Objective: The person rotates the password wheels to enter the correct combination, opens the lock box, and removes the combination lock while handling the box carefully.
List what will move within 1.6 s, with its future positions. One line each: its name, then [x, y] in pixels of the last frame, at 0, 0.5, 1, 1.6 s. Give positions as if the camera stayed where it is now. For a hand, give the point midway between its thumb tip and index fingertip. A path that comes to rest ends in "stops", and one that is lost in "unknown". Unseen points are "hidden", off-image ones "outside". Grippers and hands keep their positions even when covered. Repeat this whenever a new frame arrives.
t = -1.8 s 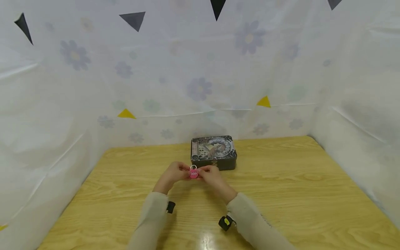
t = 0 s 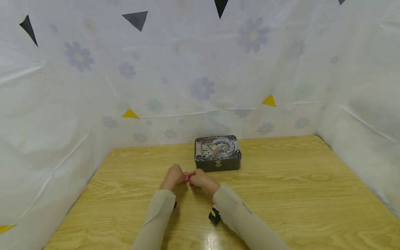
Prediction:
left hand: [186, 177] [187, 177] [186, 175] [190, 159]
right hand: [190, 180] [190, 183] [191, 183] [204, 160]

